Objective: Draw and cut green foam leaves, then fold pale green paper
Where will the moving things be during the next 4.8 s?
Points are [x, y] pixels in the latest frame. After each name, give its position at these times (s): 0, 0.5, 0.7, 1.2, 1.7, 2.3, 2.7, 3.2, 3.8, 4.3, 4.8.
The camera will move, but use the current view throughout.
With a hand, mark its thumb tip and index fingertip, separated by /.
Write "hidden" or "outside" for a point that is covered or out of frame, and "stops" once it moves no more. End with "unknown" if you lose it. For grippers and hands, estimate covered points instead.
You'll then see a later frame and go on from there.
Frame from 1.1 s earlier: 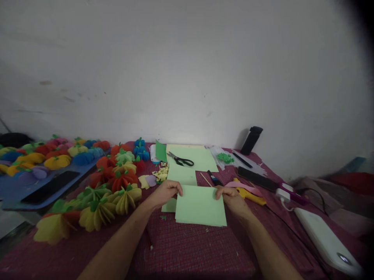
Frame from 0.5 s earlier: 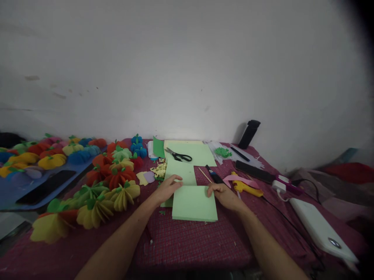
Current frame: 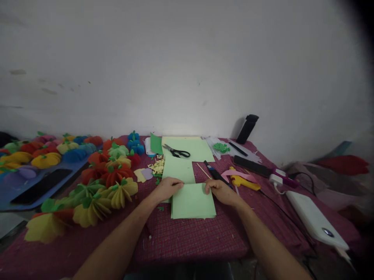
folded pale green paper: [193, 201] [192, 202] [191, 205] [191, 209] [191, 211] [193, 212] [196, 208] [194, 208] [192, 215] [194, 223] [193, 223]
left hand: [183, 185]/[183, 189] [184, 185]/[184, 190] [186, 188]/[184, 192] [189, 191]/[186, 197] [188, 193]/[187, 197] [191, 193]/[189, 197] [184, 176]/[186, 188] [190, 189]/[180, 195] [187, 191]/[187, 193] [188, 212]/[190, 199] [186, 213]/[190, 201]
right hand: [211, 190]/[207, 196] [210, 191]/[204, 198] [209, 192]/[203, 199] [208, 194]/[201, 202] [207, 196]/[200, 204] [199, 191]/[198, 192] [202, 186]/[203, 192] [200, 188]/[201, 194] [202, 195]/[205, 205] [202, 202]/[199, 203] [205, 206]/[198, 200]

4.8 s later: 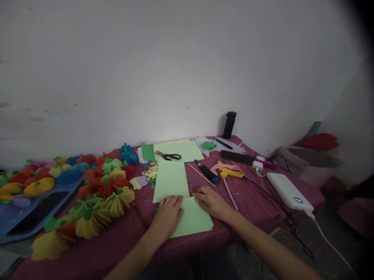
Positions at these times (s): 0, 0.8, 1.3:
left hand: [181, 209]/[184, 198] [179, 215]/[183, 200] [178, 219]/[191, 202]

